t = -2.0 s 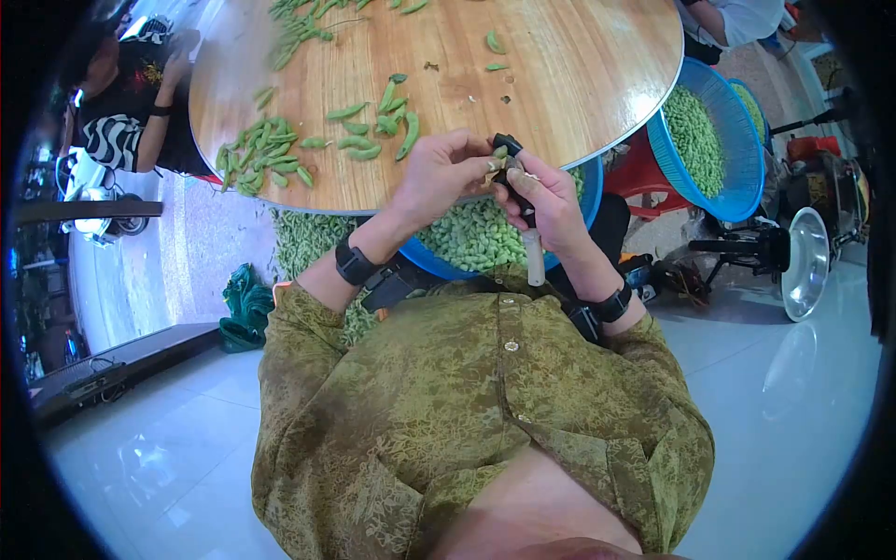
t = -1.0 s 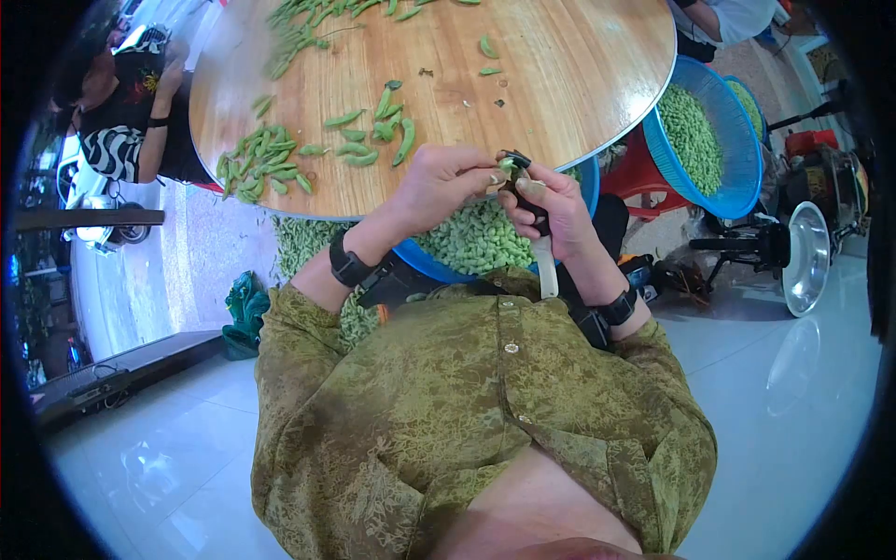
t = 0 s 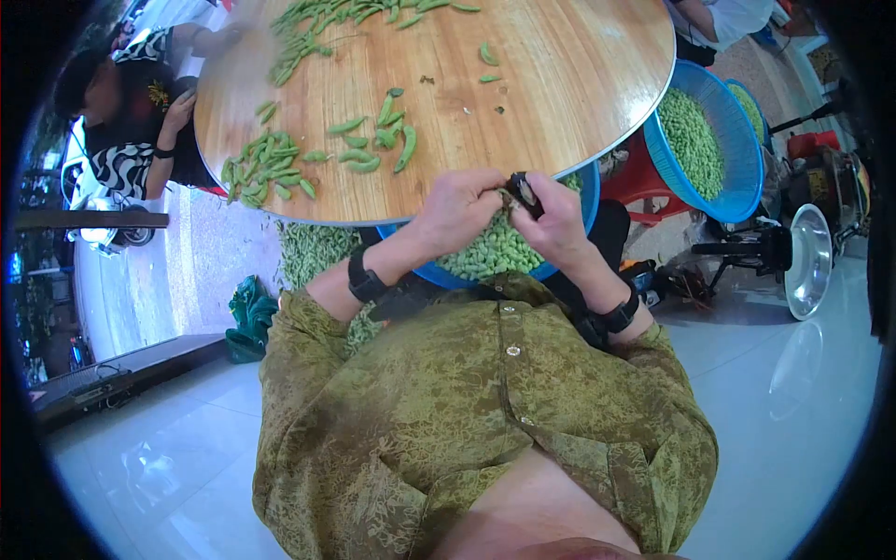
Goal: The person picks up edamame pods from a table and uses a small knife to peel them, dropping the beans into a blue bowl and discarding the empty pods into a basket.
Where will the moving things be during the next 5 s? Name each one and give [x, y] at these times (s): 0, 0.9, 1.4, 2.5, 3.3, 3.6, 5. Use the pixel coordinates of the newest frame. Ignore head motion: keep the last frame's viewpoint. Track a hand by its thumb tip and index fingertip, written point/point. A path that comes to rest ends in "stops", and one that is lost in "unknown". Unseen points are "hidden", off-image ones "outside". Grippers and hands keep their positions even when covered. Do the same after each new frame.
small black-handled knife: [532, 204] [540, 208] [538, 229] [515, 213] [530, 212] [537, 213] [495, 205]
green edamame pod: [487, 55] [487, 55] [493, 51] [493, 152] [501, 156] [515, 153] [480, 210]
left hand: [494, 196]/[501, 192] [488, 191]/[495, 175] [494, 55]/[476, 53] [479, 161]/[488, 159] [481, 156]/[490, 153] [498, 169]/[505, 165] [465, 220]/[470, 216]
right hand: [511, 206]/[517, 191] [520, 199]/[520, 196] [523, 187]/[511, 195] [507, 170]/[486, 152] [516, 167]/[496, 154] [531, 160]/[511, 153] [494, 215]/[493, 198]

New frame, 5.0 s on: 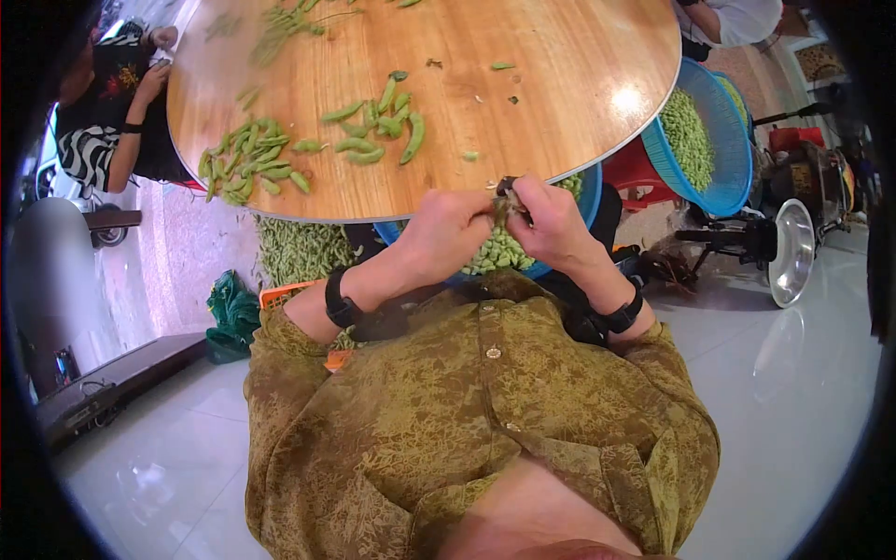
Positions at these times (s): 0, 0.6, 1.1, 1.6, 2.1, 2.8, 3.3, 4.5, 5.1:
small black-handled knife: [515, 203] [551, 194] [566, 227] [609, 142] [605, 140] [601, 146] [601, 149] [565, 216] [565, 233]
bunch of unshelled edamame pods: hidden hidden outside outside outside [482, 40] [493, 49] [476, 50] [476, 50]
left hand: [486, 219]/[489, 214] [383, 134]/[395, 119] [500, 97]/[507, 83] outside outside [482, 10]/[473, 12] [473, 18]/[467, 14] [501, 156]/[513, 149] [520, 175]/[522, 184]
right hand: [512, 213]/[514, 196] [478, 177]/[481, 171] [528, 245]/[524, 232] [611, 100]/[596, 89] [595, 104]/[585, 94] [604, 105]/[589, 90] [604, 106]/[589, 90] [552, 166]/[526, 146] [554, 182]/[528, 169]

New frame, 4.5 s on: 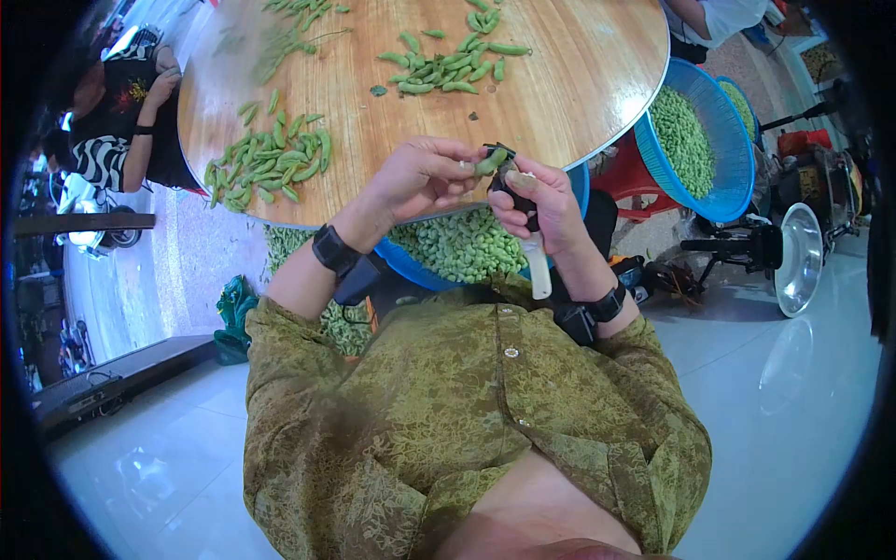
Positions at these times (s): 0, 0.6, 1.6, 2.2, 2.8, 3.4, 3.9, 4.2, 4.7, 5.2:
small black-handled knife: [529, 221] [531, 238] [508, 227] [512, 225] [490, 235] [519, 236] [495, 227] [510, 226] [523, 233] [546, 243]
green edamame pod: [490, 162] [498, 176] [493, 224] [494, 224] hidden hidden hidden hidden hidden hidden
green edamame pod: hidden hidden hidden hidden hidden hidden [475, 167] [484, 171] [497, 175] [514, 188]
left hand: [467, 165]/[480, 158] [485, 181]/[488, 190] [482, 243]/[487, 232] [491, 255]/[493, 237] [339, 128]/[341, 114] [406, 117]/[410, 105] [464, 178]/[467, 174] [474, 183]/[474, 183] [487, 187]/[489, 180] [503, 193]/[501, 185]
right hand: [514, 171]/[490, 153] [518, 188]/[493, 175] [502, 233]/[501, 215] [507, 235]/[511, 227] [488, 238]/[491, 230] [509, 202]/[492, 179] [483, 183]/[464, 167] [499, 182]/[472, 174] [515, 191]/[491, 179] [535, 196]/[507, 188]

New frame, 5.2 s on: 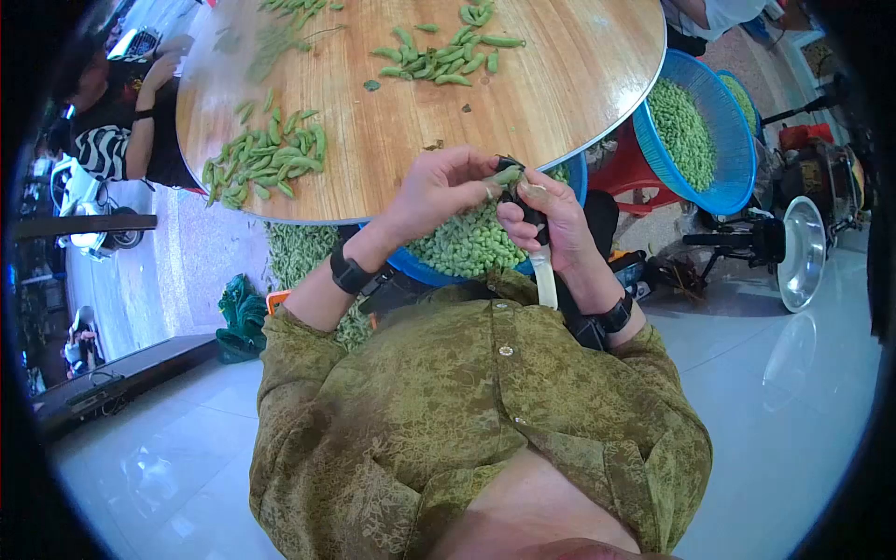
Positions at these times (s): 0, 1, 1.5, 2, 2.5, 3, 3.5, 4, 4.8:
small black-handled knife: [539, 232] [526, 202] [498, 226] [527, 205] [476, 225] [487, 218] [486, 229] [499, 214] [510, 226]
pile of empty edamame pods: [263, 158] [263, 158] [263, 158] [263, 158] [257, 159] [209, 190] hidden hidden hidden
green edamame pod: [505, 176] [505, 200] [485, 227] [457, 193] hidden hidden hidden hidden hidden
left hand: [495, 182]/[493, 174] [492, 219]/[490, 210] [476, 233]/[482, 225] [445, 199]/[449, 183] [392, 132]/[375, 83] [263, 174]/[223, 159] [264, 102]/[259, 95] [269, 112]/[275, 102] [456, 170]/[468, 174]
right hand: [527, 184]/[498, 177] [508, 201]/[509, 181] [500, 231]/[504, 223] [509, 207]/[518, 203] [474, 242]/[472, 229] [476, 228]/[488, 222] [475, 237]/[487, 229] [488, 223]/[499, 219] [499, 179]/[476, 183]

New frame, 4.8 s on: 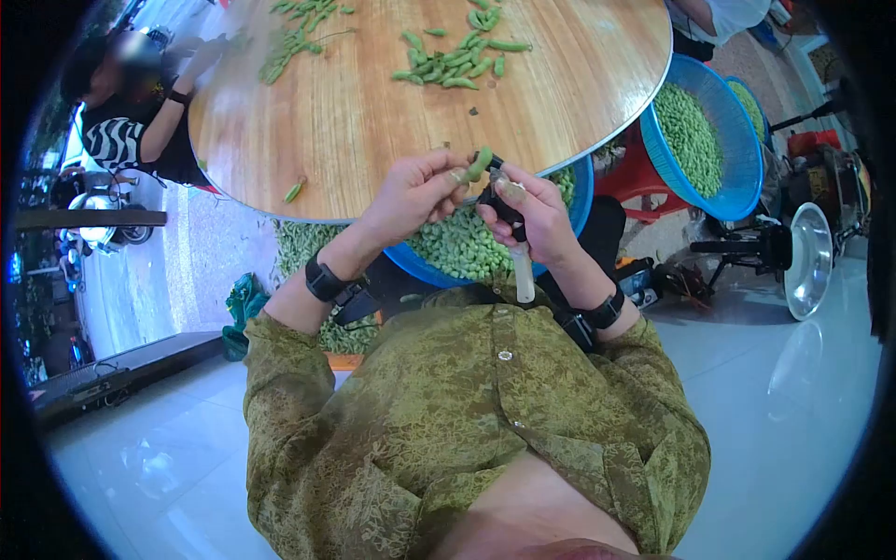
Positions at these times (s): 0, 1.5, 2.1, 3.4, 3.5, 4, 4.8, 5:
small black-handled knife: [514, 227] [529, 235] [534, 214] [506, 248] [507, 247] [525, 243] [526, 239] [518, 231]
green edamame pod: [477, 165] [501, 176] [501, 200] [488, 209] [489, 207] [495, 197] [481, 184] [465, 156]
left hand: [462, 171]/[474, 175] [489, 194]/[487, 188] [489, 218]/[493, 209] [481, 215]/[488, 219] [482, 215]/[488, 220] [485, 200]/[489, 198] [466, 192]/[464, 186] [454, 162]/[457, 152]
right hand: [504, 180]/[481, 184] [520, 188]/[493, 176] [506, 207]/[511, 180] [500, 218]/[481, 218] [500, 217]/[481, 215] [512, 211]/[497, 221] [508, 212]/[496, 193] [498, 217]/[489, 210]

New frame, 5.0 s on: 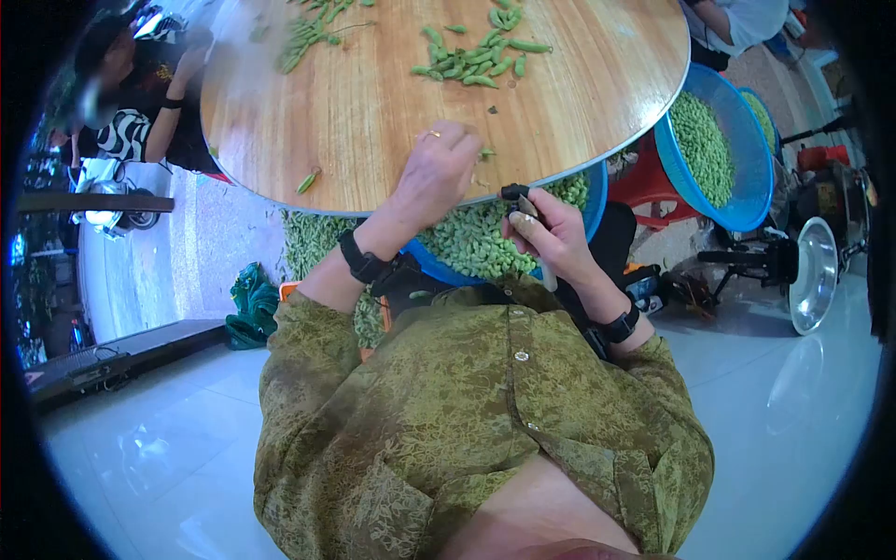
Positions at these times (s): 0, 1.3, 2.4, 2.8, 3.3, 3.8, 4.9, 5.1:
small black-handled knife: [535, 232] [523, 213] [547, 232] [547, 235] [555, 203] [537, 217] [518, 224] [506, 228]
green edamame pod: hidden [486, 152] [508, 170] [518, 173] [525, 186] [518, 215] [500, 228] [487, 235]
left hand: [473, 160]/[477, 149] [469, 157]/[477, 163] [500, 177]/[498, 173] [504, 186]/[506, 186] [512, 202]/[517, 195] [508, 224]/[506, 222] [488, 238]/[488, 221] [467, 239]/[470, 229]
right hand: [516, 217]/[507, 210] [515, 168]/[487, 146] [532, 176]/[502, 165] [536, 187]/[509, 178] [533, 194]/[539, 167] [529, 223]/[526, 201] [510, 232]/[519, 221] [501, 237]/[508, 226]

